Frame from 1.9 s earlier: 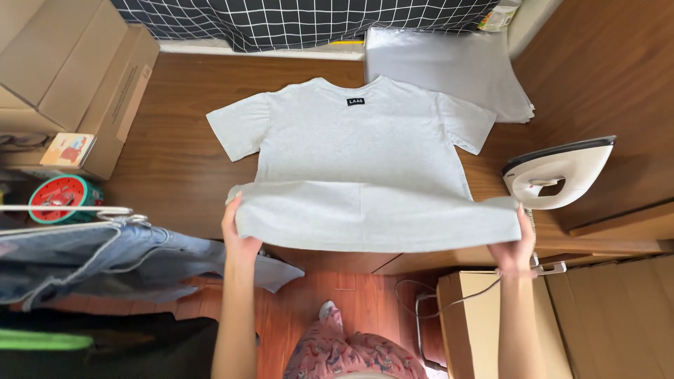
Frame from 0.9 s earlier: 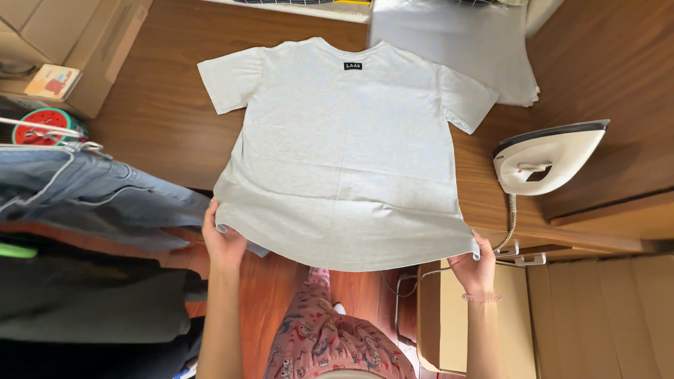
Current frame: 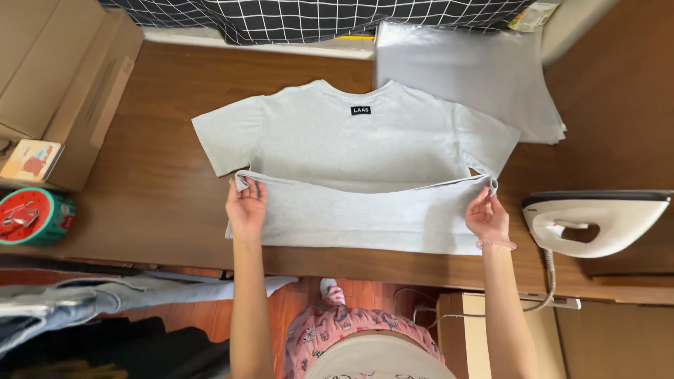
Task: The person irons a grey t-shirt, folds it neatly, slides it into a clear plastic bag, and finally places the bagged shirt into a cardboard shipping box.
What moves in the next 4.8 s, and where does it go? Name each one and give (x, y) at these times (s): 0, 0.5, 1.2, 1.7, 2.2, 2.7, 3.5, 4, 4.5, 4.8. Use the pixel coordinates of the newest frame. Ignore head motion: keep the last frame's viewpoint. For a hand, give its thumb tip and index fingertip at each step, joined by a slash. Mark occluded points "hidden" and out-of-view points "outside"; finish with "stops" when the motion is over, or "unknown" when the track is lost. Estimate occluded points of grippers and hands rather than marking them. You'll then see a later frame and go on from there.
left hand: (231, 178)/(238, 178) (227, 185)/(249, 186) (341, 188)/(338, 169) (278, 176)/(263, 162) (264, 180)/(249, 166) (240, 167)/(239, 172) (243, 175)/(235, 185) (242, 182)/(232, 191) (282, 189)/(285, 180) (286, 189)/(278, 173)
right hand: (495, 193)/(492, 192) (488, 195)/(478, 193) (377, 197)/(384, 174) (446, 193)/(464, 177) (448, 189)/(467, 174) (481, 186)/(488, 191) (481, 184)/(490, 190) (484, 195)/(493, 199) (295, 212)/(286, 198) (307, 202)/(310, 179)

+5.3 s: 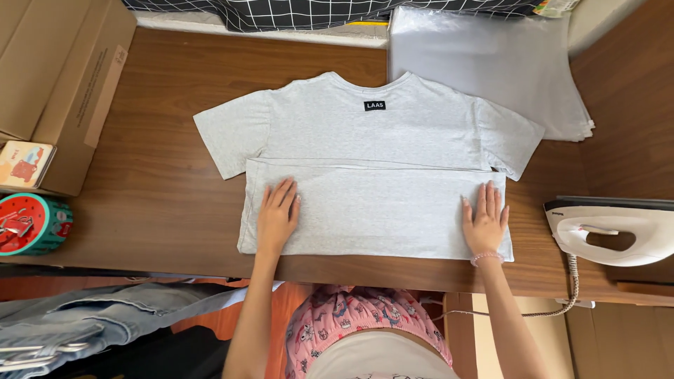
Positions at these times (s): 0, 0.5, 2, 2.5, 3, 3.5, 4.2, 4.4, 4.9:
grey t-shirt: (374, 168) (375, 169) (372, 169) (369, 169) (377, 169) (381, 172) (383, 173) (383, 174) (413, 167)
left hand: (299, 199)/(298, 184) (291, 200)/(287, 189) (297, 199)/(283, 180) (291, 201)/(281, 183) (213, 180)/(218, 173) (211, 145)/(211, 138) (263, 195)/(243, 188) (269, 200)/(261, 200) (369, 188)/(359, 183)
right hand: (465, 203)/(482, 186) (356, 207)/(357, 185) (401, 210)/(404, 190) (501, 197)/(508, 187) (356, 154)/(333, 155) (349, 166)/(334, 167) (278, 149)/(286, 146) (283, 146)/(291, 141) (388, 106)/(396, 96)

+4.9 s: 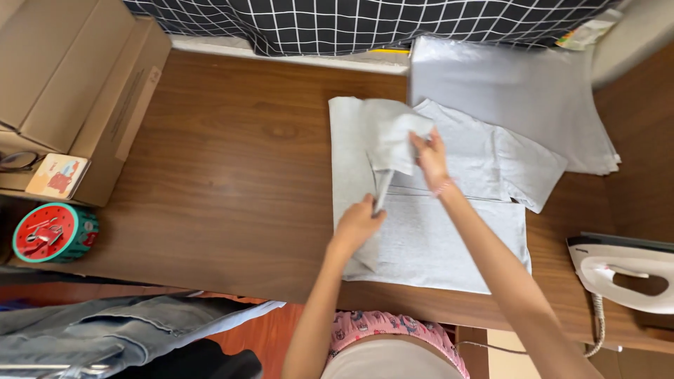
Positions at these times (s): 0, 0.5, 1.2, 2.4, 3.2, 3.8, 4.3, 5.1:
left hand: (387, 213)/(377, 207) (345, 225)/(332, 223) (347, 261)/(333, 248) (358, 222)/(350, 203) (396, 244)/(377, 211) (368, 193)/(358, 173) (368, 171)/(360, 152) (364, 140)/(357, 123)
right hand: (408, 132)/(416, 121) (400, 243)/(402, 244) (385, 258)/(394, 259) (382, 224)/(393, 206) (384, 203)/(402, 198) (377, 222)/(378, 208) (392, 190)/(395, 177) (432, 166)/(440, 171)

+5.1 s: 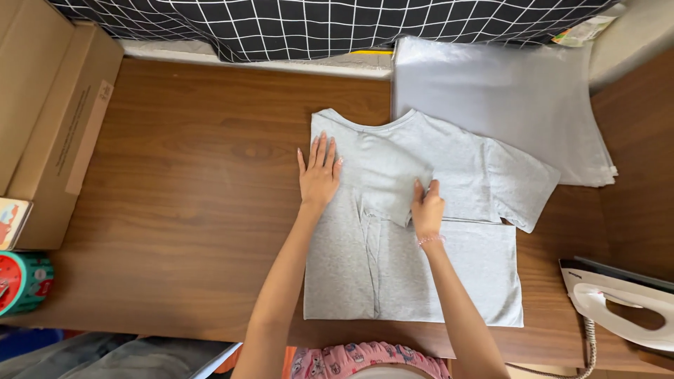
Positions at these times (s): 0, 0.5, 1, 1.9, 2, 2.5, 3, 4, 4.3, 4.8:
left hand: (342, 160)/(334, 141) (349, 151)/(337, 129) (346, 148)/(335, 125) (425, 197)/(408, 169) (425, 201)/(407, 168) (414, 182)/(411, 170) (337, 177)/(327, 166) (346, 190)/(321, 161) (347, 192)/(328, 159) (365, 190)/(345, 162)
right hand: (417, 185)/(424, 190) (376, 174)/(373, 160) (388, 175)/(404, 152) (432, 196)/(436, 173) (437, 196)/(443, 172) (436, 197)/(437, 171) (434, 195)/(431, 173) (430, 194)/(428, 175) (430, 195)/(428, 176) (396, 187)/(388, 170)

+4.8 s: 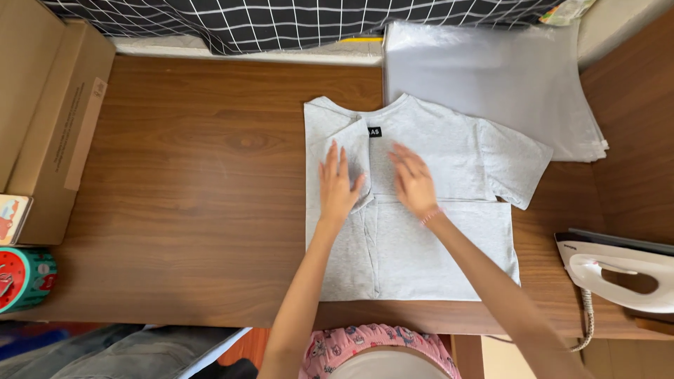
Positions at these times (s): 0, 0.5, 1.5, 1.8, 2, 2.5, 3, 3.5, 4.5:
grey t-shirt: (412, 199) (412, 197) (391, 194) (386, 204) (380, 201) (377, 205) (363, 205) stops
left hand: (365, 175)/(344, 149) (377, 191)/(340, 154) (436, 220)/(434, 205) (512, 241)/(472, 245) (468, 237)/(459, 233) (460, 230)/(454, 234) (416, 220)/(408, 198) (379, 231)/(367, 216) (364, 229)/(361, 224)
right hand: (395, 171)/(387, 155) (341, 137)/(354, 112) (472, 249)/(490, 245) (460, 261)/(477, 252) (457, 286)/(457, 268) (492, 192)/(483, 191) (453, 133)/(455, 134) (360, 160)/(368, 135) (365, 259)/(368, 232)

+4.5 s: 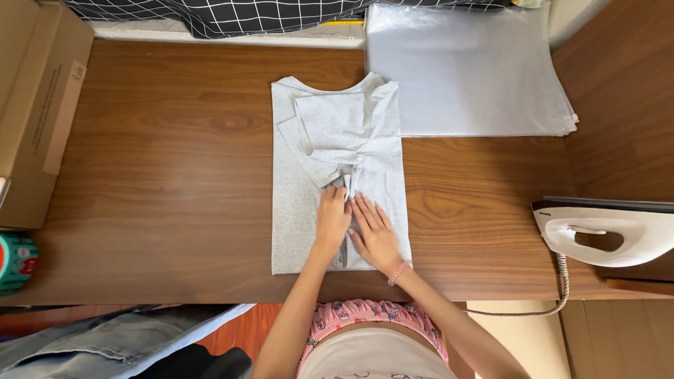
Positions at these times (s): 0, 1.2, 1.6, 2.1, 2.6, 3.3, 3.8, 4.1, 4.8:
left hand: (347, 203)/(345, 198) (310, 148)/(301, 142) (319, 141)/(297, 137) (327, 142)/(325, 131) (333, 160)/(326, 144) (312, 145)/(299, 128) (362, 132)/(357, 118) (363, 143)/(354, 119) (372, 156)/(351, 120)
right hand: (348, 229)/(350, 202) (370, 202)/(377, 175) (343, 217)/(350, 186) (370, 181)/(368, 166) (366, 182)/(366, 164) (366, 183)/(365, 164) (370, 150)/(372, 136) (364, 138)/(363, 117) (369, 142)/(372, 120)

